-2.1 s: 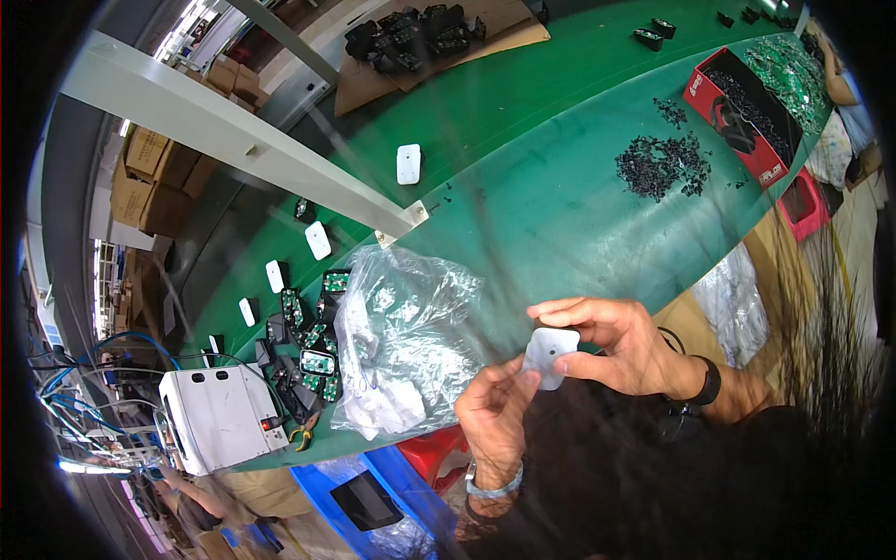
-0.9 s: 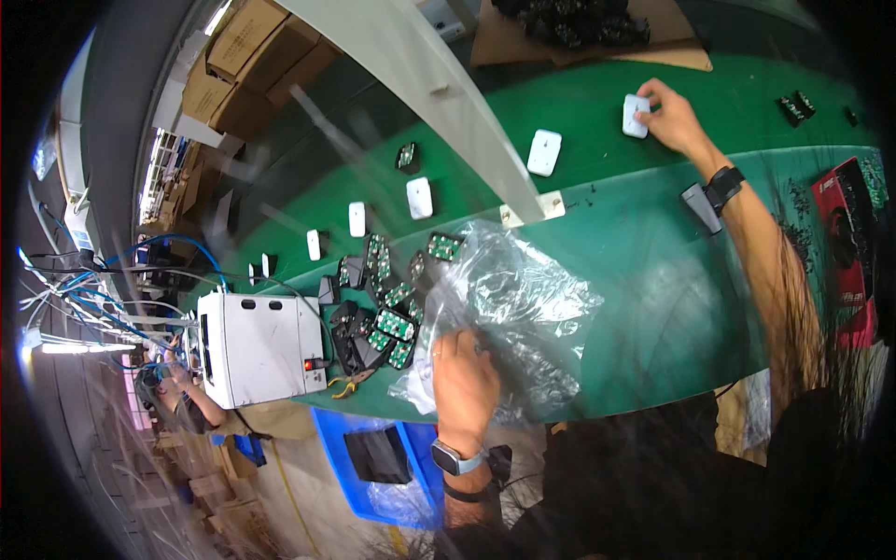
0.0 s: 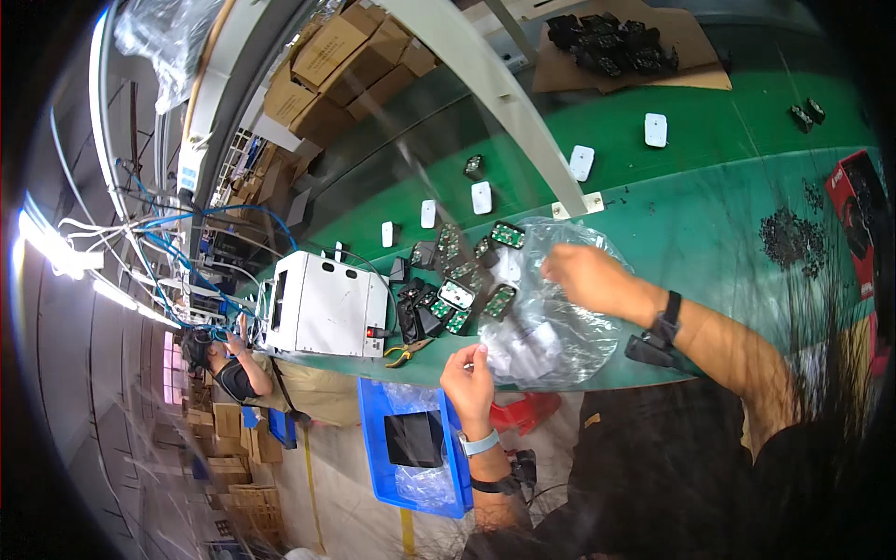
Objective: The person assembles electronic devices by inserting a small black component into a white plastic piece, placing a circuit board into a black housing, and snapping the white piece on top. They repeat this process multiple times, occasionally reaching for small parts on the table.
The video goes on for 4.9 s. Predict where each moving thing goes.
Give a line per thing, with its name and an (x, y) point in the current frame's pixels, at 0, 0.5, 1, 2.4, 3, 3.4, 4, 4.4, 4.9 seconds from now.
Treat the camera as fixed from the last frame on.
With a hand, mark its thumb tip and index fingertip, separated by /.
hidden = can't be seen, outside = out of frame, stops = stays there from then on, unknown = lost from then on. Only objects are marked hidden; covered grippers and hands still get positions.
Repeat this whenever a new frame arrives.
clear plastic bag: (549, 311) (559, 287) (544, 310) (554, 307) stops
bunch of white plastic covers: (521, 347) (578, 297) (606, 341) (680, 290) stops
white plastic cover: hidden hidden hidden (592, 353) (654, 342) (630, 358) (643, 358) (639, 354) (631, 340)
small black component: hidden hidden hidden hidden (709, 341) (647, 365) (648, 362) (642, 354) (635, 334)
left hand: (482, 347)/(480, 348) (475, 274)/(479, 278) (453, 335)/(457, 336) (588, 366)/(588, 340) (659, 352)/(644, 316) (639, 369)/(629, 340) (637, 375)/(639, 357) (632, 367)/(639, 348) (619, 340)/(635, 332)
right hand: (558, 287)/(555, 283) (598, 293)/(590, 280) (589, 338)/(575, 315) (843, 292)/(844, 288) (716, 349)/(721, 342) (660, 370)/(663, 358) (658, 367)/(659, 355) (654, 358)/(643, 329) (639, 368)/(626, 308)

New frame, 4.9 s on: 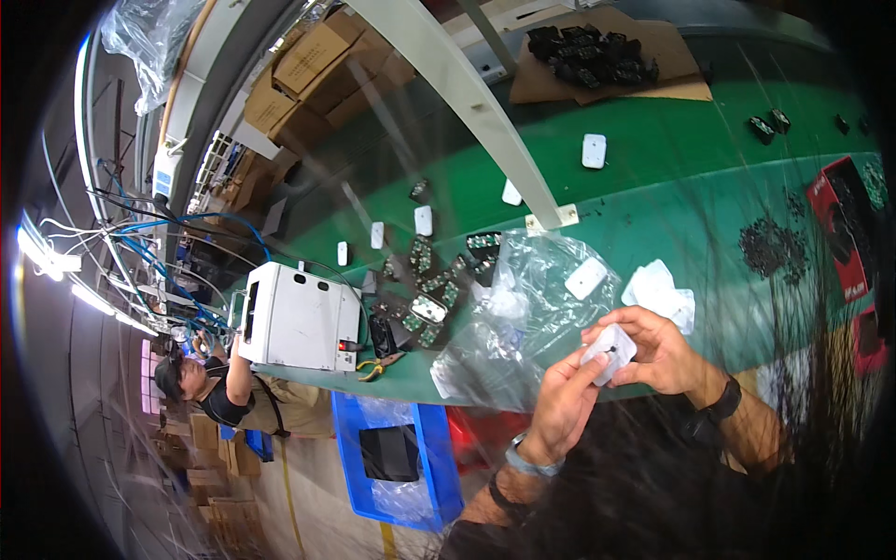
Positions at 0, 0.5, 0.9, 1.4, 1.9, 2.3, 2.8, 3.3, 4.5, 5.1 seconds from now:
white plastic cover: (609, 354) (698, 278) (701, 288) (652, 383) (651, 364) (655, 366) (649, 236) (654, 149) (624, 154) (624, 154)
black housing with circuit board: (420, 190) (417, 182) (414, 175) (597, 394) (639, 365) (643, 363) (642, 247) (654, 155) hidden hidden
white plastic cover: (585, 277) (585, 277) (585, 277) (585, 277) (585, 277) (585, 277) (585, 277) (594, 281) (647, 374) (656, 365)
small black component: (613, 349) (703, 268) (706, 280) (663, 376) hidden hidden hidden hidden hidden hidden
small black component: hidden hidden hidden hidden hidden hidden hidden hidden (829, 298) (774, 318)
left hand: (597, 354)/(613, 346) (411, 197)/(401, 182) (421, 187)/(409, 170) (596, 420)/(583, 364) (633, 388)/(619, 350) (641, 386)/(633, 355) (627, 313)/(615, 292) (597, 301)/(592, 281) (645, 358)/(650, 348) (664, 382)/(657, 335)
right hand: (617, 382)/(603, 322) (718, 288)/(686, 235) (726, 301)/(694, 237) (674, 406)/(661, 344) (656, 407)/(669, 353) (661, 401)/(675, 359) (657, 267)/(660, 256) (655, 170)/(660, 143) (834, 308)/(838, 296) (780, 317)/(778, 317)

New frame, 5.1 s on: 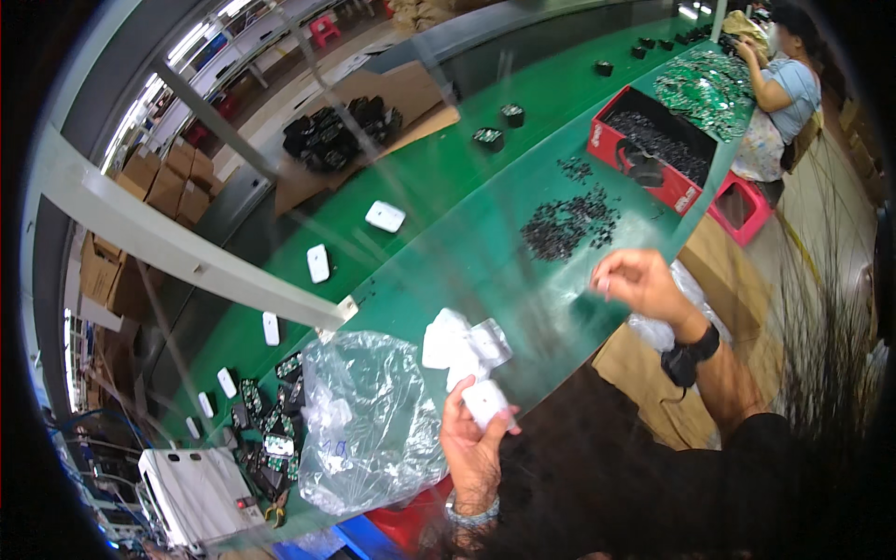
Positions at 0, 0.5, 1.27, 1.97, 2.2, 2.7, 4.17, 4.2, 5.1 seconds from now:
white plastic cover: (487, 405) (484, 411) (490, 411) (484, 410) (483, 408) (454, 413) (491, 394) (490, 395) (475, 434)
black housing with circuit board: (489, 139) (489, 139) (489, 139) (489, 139) (489, 139) (489, 139) (506, 393) (504, 393) (482, 431)
small black component: (595, 287) (505, 394) (498, 406) hidden hidden hidden hidden hidden hidden
left hand: (507, 413)/(473, 377) (509, 413)/(468, 379) (517, 413)/(484, 379) (497, 423)/(494, 406) (488, 418)/(488, 407) (452, 419)/(460, 410) (503, 419)/(488, 391) (503, 420)/(489, 393) (504, 446)/(487, 436)
right hand: (602, 283)/(599, 284) (515, 398)/(510, 386) (515, 408)/(512, 397) (506, 407)/(481, 387) (501, 403)/(474, 383) (452, 221)/(452, 205) (516, 407)/(500, 369) (516, 409)/(498, 371) (512, 449)/(487, 418)

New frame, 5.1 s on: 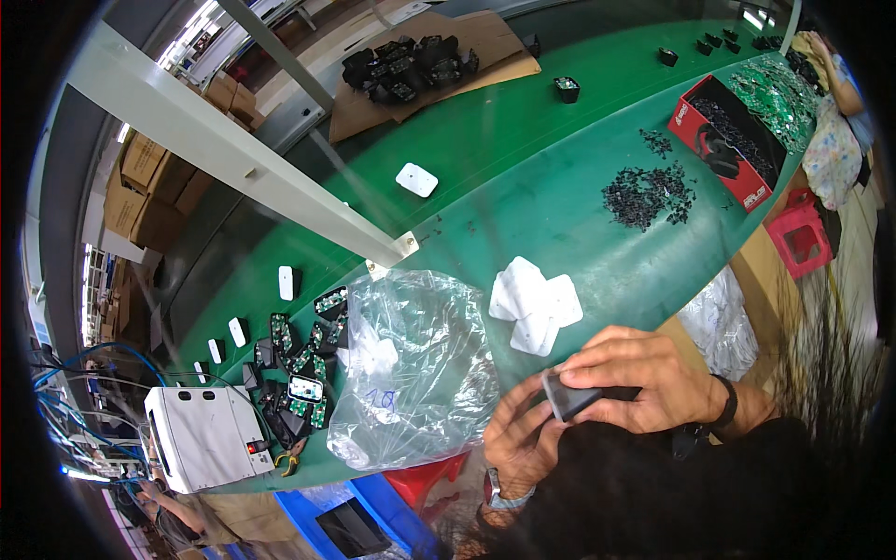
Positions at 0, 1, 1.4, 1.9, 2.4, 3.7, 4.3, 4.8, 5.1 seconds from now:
white plastic cover: (552, 396) (552, 362) (470, 226) (472, 147) stops
black housing with circuit board: (574, 393) (548, 340) (490, 228) hidden hidden hidden hidden hidden hidden
white plastic cover: hidden hidden hidden hidden hidden (423, 358) (544, 323) (561, 306) (566, 356)
small black component: hidden hidden hidden hidden hidden (634, 216) (632, 270) (617, 308) (588, 337)
left hand: (565, 414)/(552, 400) (549, 380)/(522, 357) (490, 347)/(479, 334) (410, 368)/(389, 343) (403, 358)/(366, 344) (426, 383)/(416, 363) (550, 337)/(545, 300) (571, 324)/(564, 295) (582, 352)/(568, 329)
right hand: (583, 417)/(570, 380) (562, 370)/(546, 330) (493, 224)/(475, 204) (519, 140)/(519, 119) (666, 258)/(668, 254) (642, 222)/(641, 216) (642, 275)/(639, 266) (623, 308)/(625, 301) (598, 346)/(601, 337)

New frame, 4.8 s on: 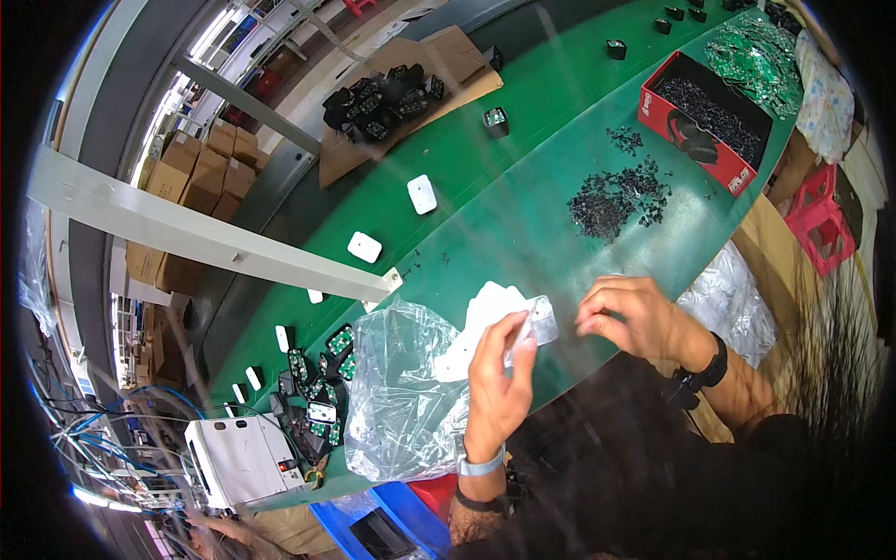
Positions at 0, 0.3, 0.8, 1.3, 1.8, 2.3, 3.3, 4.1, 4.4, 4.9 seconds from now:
white plastic cover: (524, 329) (521, 379) (516, 386) (516, 386) (513, 385) (509, 371) (478, 374) (525, 382) (519, 378) (525, 392)
black housing with circuit board: (496, 122) (496, 122) (496, 122) (496, 122) (496, 122) (496, 122) (504, 368) (535, 389) (514, 366) (500, 379)
small black component: (577, 328) (535, 363) (525, 380) hidden hidden hidden hidden hidden hidden hidden
left hand: (535, 345)/(526, 318) (540, 373)/(531, 350) (529, 383)/(526, 364) (531, 387)/(527, 366) (531, 383)/(521, 359) (516, 372)/(517, 362) (452, 388)/(472, 353) (537, 404)/(522, 371) (534, 394)/(505, 371) (512, 403)/(493, 390)
right hand: (583, 328)/(585, 320) (547, 371)/(547, 363) (544, 387)/(543, 375) (549, 388)/(546, 377) (538, 377)/(541, 369) (522, 371)/(514, 355) (542, 373)/(525, 321) (547, 394)/(529, 365) (541, 390)/(535, 355) (526, 403)/(523, 367)

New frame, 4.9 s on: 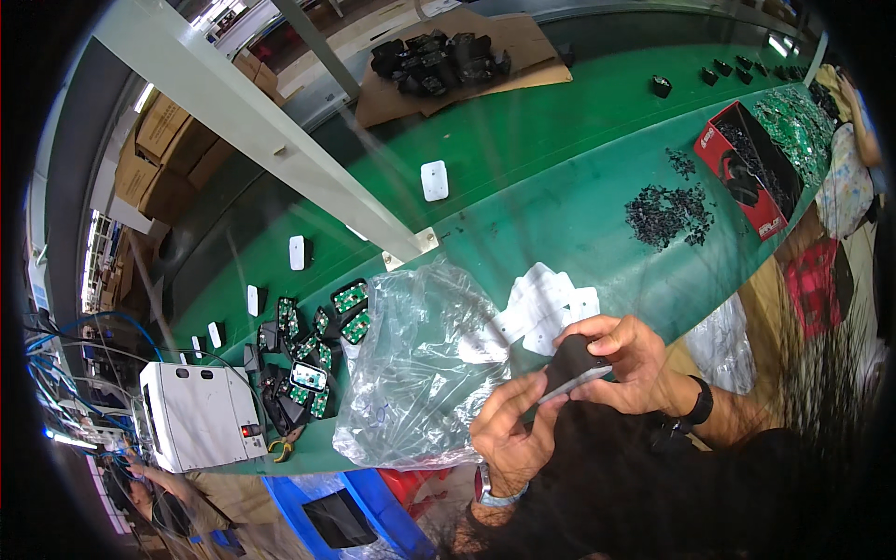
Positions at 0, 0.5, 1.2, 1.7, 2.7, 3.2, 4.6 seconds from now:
white plastic cover: (578, 384) (548, 353) (544, 371) (553, 401) (549, 379) (522, 155) (512, 157)
black housing with circuit board: (571, 364) (540, 338) (534, 357) (546, 382) (555, 382) (528, 159) hidden
white plastic cover: (482, 347) (482, 347) (482, 347) (482, 347) (482, 347) (482, 349) (539, 381)
left hand: (554, 395)/(541, 379) (541, 377)/(524, 354) (536, 388)/(509, 353) (530, 400)/(523, 356) (543, 394)/(520, 359) (489, 368)/(472, 352) (521, 398)/(522, 387)
right hand: (578, 396)/(592, 355) (560, 362)/(565, 320) (549, 382)/(544, 347) (570, 393)/(551, 384) (556, 388)/(541, 349) (524, 154)/(526, 139) (632, 251)/(631, 246)

